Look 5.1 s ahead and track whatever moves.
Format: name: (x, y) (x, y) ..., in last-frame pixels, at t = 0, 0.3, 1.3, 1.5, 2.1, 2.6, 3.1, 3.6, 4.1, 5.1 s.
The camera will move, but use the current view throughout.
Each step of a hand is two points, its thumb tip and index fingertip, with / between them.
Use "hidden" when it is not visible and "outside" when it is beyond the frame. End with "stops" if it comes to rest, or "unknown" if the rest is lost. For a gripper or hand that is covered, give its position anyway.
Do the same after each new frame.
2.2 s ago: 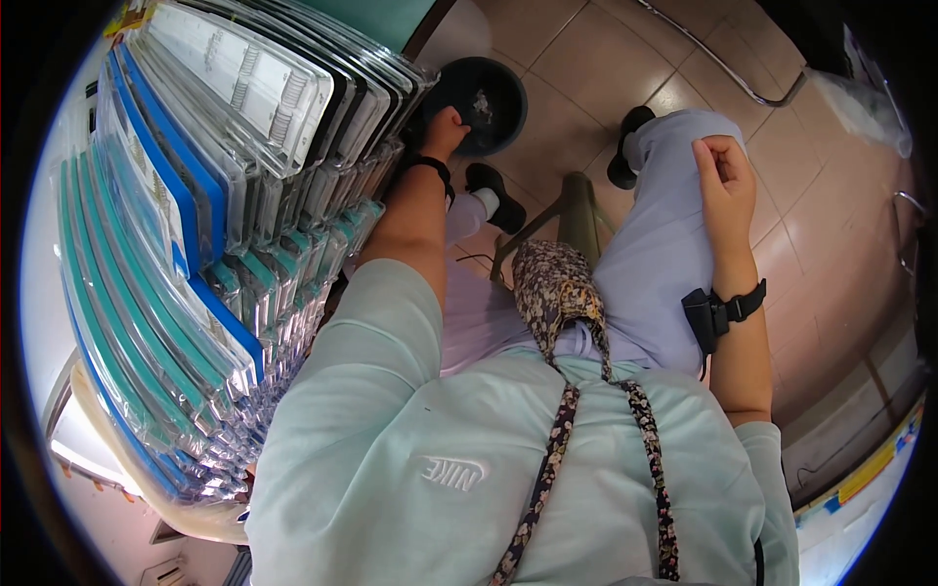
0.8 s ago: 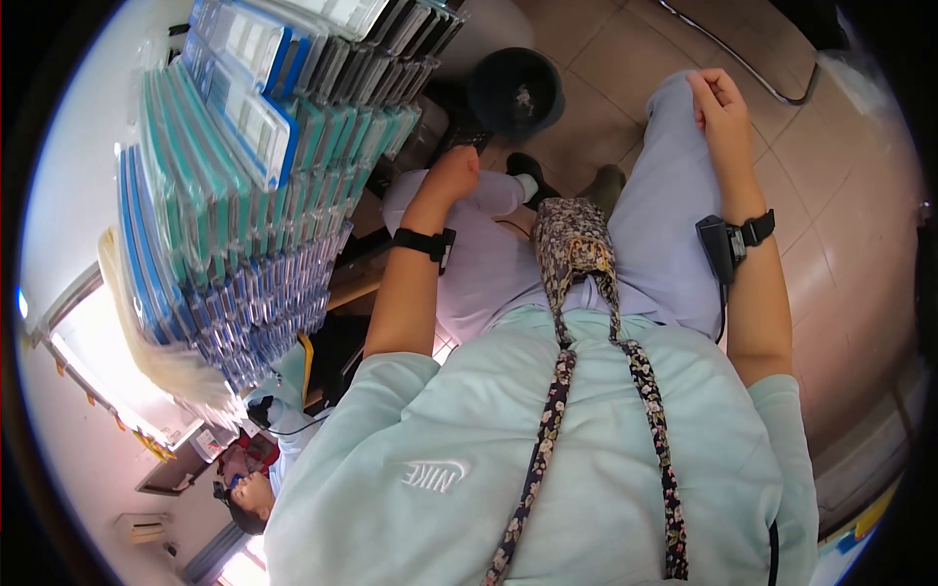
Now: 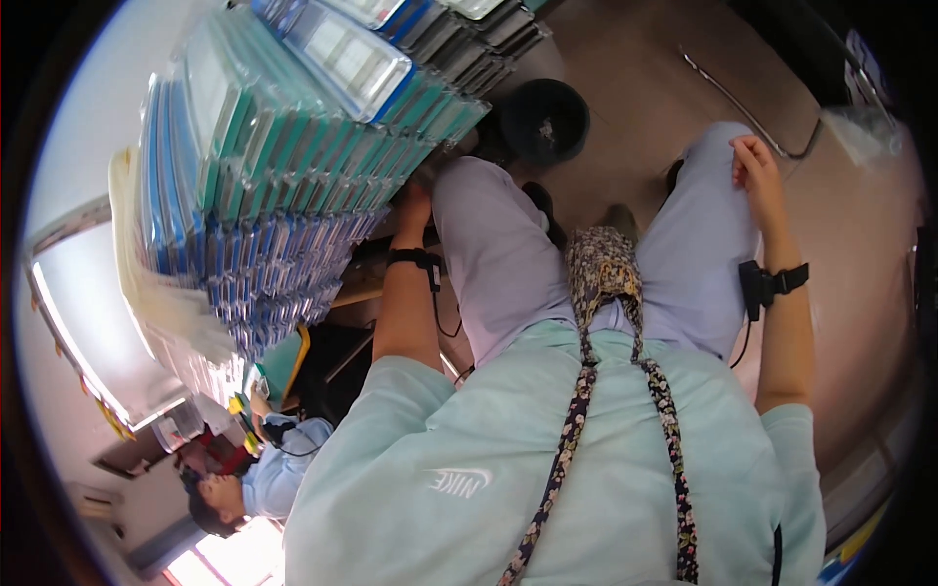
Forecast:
bundle of clear plastic bags: hidden hidden hidden hidden (403, 121) (394, 127) (403, 143) (448, 135) (545, 182) (716, 75)
left hand: (428, 187)/(422, 191) (427, 187)/(426, 185) (438, 210)/(436, 209) (430, 168)/(428, 166) (438, 130)/(429, 128) (422, 111)/(417, 112) (389, 140)/(385, 138) (418, 166)/(415, 150) (509, 204)/(522, 180) (713, 180)/(678, 42)
right hand: (744, 143)/(737, 147) (746, 192)/(752, 183) (717, 281)/(733, 262) (716, 283)/(731, 258) (716, 289)/(734, 258) (715, 290)/(731, 257) (713, 282)/(729, 249) (717, 268)/(730, 243) (723, 231)/(724, 219) (694, 152)/(687, 114)

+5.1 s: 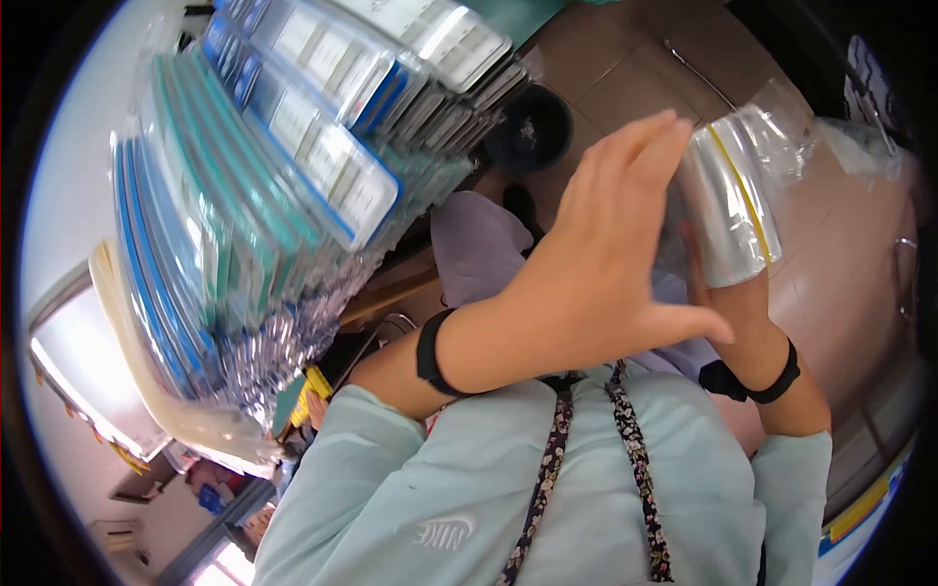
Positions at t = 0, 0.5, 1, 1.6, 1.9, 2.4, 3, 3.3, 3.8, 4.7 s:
bundle of clear plastic bags: (730, 198) (553, 539) (515, 549) (447, 473) (460, 503) (488, 585) (443, 555) (420, 530) (424, 543) (428, 389)
left hand: (699, 306)/(695, 154) (605, 422)/(560, 386) (573, 451)/(517, 420) (522, 416)/(457, 336) (526, 438)/(461, 382) (530, 518)/(458, 558) (480, 532)/(330, 526) (466, 520)/(310, 497) (435, 563)/(323, 475) (370, 393)/(352, 373)
right hand: (685, 235)/(683, 193) (744, 409)/(762, 396) (761, 407)/(771, 391) (809, 425)/(822, 406) (832, 386)/(844, 364) (579, 574)/(527, 501) (403, 572)/(421, 469) (406, 529)/(388, 410) (407, 509)/(412, 450) (470, 323)/(485, 290)

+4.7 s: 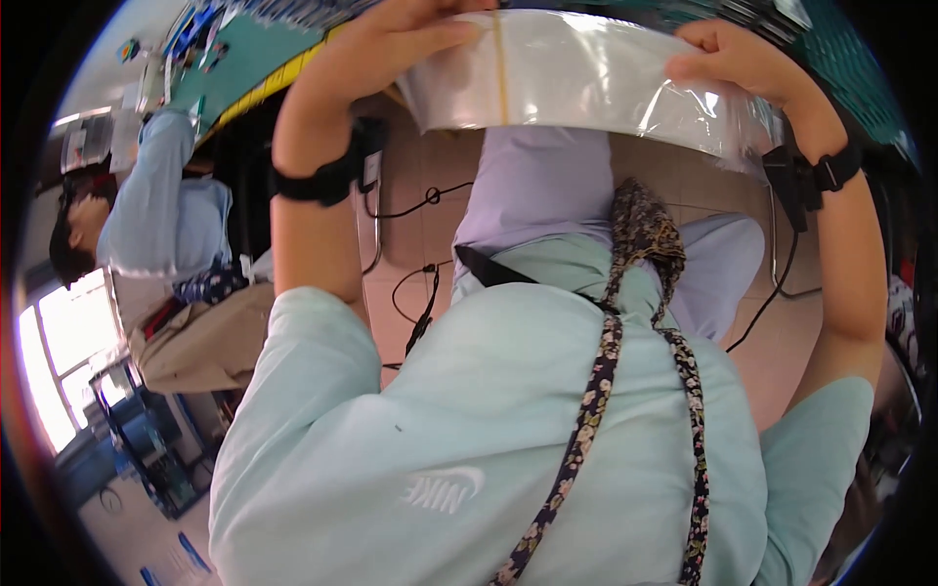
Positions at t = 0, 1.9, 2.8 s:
bundle of clear plastic bags: (579, 76) (579, 109) (572, 107)
single clear plastic bag: hidden (891, 209) (862, 304)
left hand: (473, 38)/(484, 5) (527, 142)/(534, 65) (792, 327)/(885, 233)

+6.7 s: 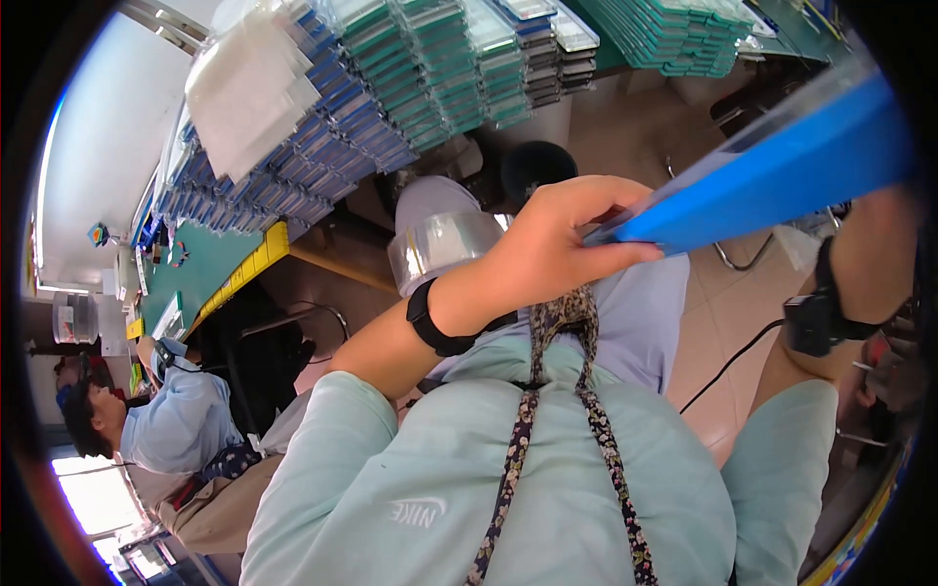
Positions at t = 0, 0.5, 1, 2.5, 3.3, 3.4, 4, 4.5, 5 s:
long blue case with clear lid: (777, 173) (643, 68) outside (800, 237) (678, 253) (681, 251) (665, 262) (662, 317) (675, 251)
single clear plastic bag: (623, 237) (626, 106) (724, 13) (824, 196) (680, 237) (680, 236) (665, 262) (662, 317) (675, 251)
left hand: (647, 261)/(654, 209) (615, 176)/(611, 94) (740, 93)/outside unknown

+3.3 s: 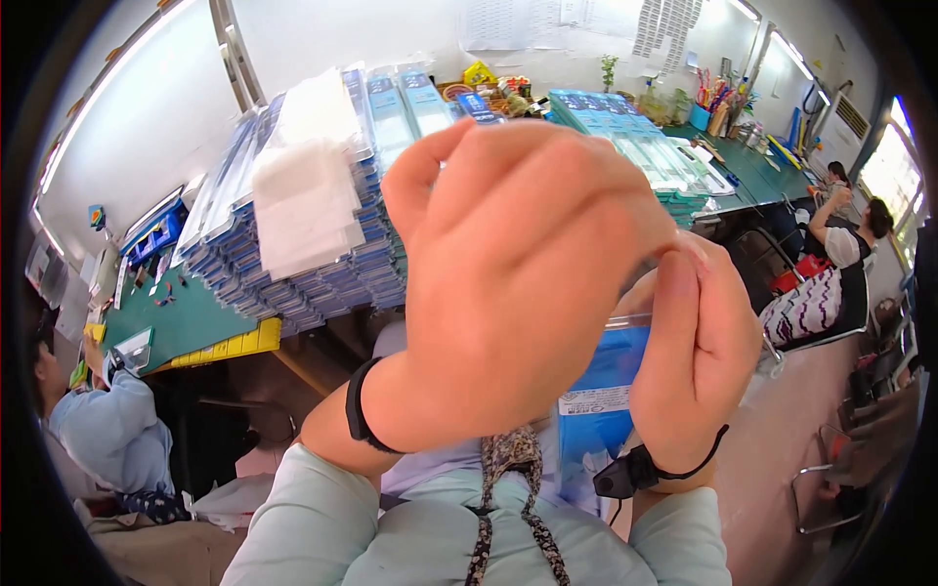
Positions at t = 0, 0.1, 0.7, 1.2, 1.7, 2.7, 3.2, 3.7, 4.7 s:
long blue case with clear lid: (601, 396) (603, 395) (591, 402) (593, 424) (602, 395) (608, 390) (609, 378) (617, 380) (184, 236)
single clear plastic bag: (601, 388) (603, 388) (591, 402) (593, 424) (602, 395) (608, 390) (609, 378) (617, 380) (184, 236)
left hand: (619, 243)/(651, 223) (481, 116)/(496, 113) (615, 365)/(611, 302) (595, 412)/(611, 383) (549, 414)/(584, 417) (552, 381)/(557, 402) (563, 360)/(577, 347) (509, 405)/(495, 405) (165, 174)/(203, 182)
right hand: (663, 266)/(643, 228) (664, 260)/(642, 236) (626, 370)/(650, 304) (677, 403)/(684, 371) (722, 401)/(706, 385) (704, 360)/(672, 338) (700, 334)/(673, 299) (597, 482)/(561, 447) (224, 123)/(186, 122)

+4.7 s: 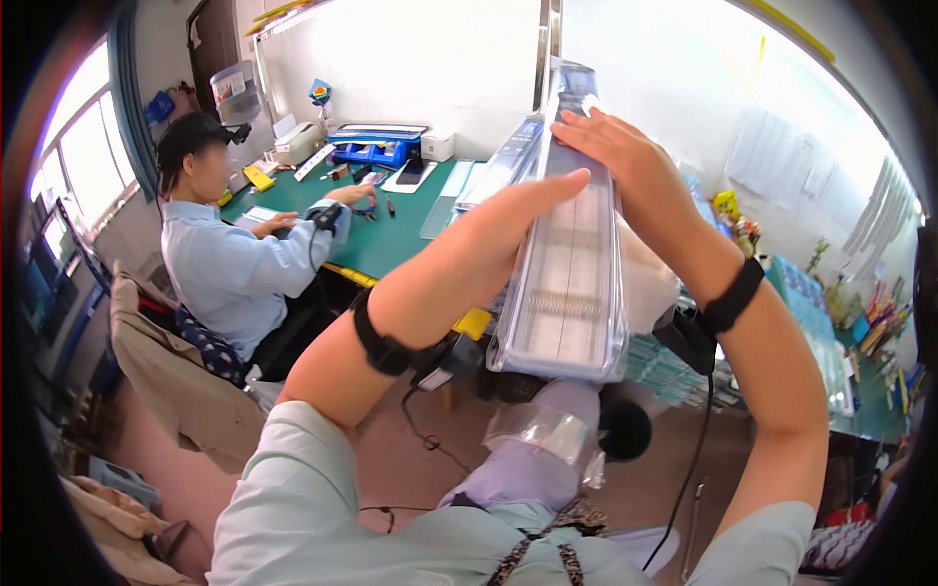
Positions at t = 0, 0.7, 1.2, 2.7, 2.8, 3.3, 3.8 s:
bundle of clear plastic bags: (542, 434) (542, 434) (542, 434) (542, 434) (542, 434) (568, 437) (571, 441)
long blue case with clear lid: (569, 242) (529, 161) stops
single clear plastic bag: (569, 242) (529, 161) stops
left hand: (572, 169)/(588, 201) (535, 150)/(531, 173) (542, 164)/(502, 165) (603, 457)/(627, 448) (590, 455)/(601, 448) (545, 459)/(562, 411) (539, 457)/(554, 410)
right hand: (606, 156)/(572, 122) (723, 296)/(727, 280) (742, 344)/(750, 339) (723, 388)/(734, 385) (674, 419)/(685, 416) (566, 470)/(576, 457) (615, 457)/(621, 459)

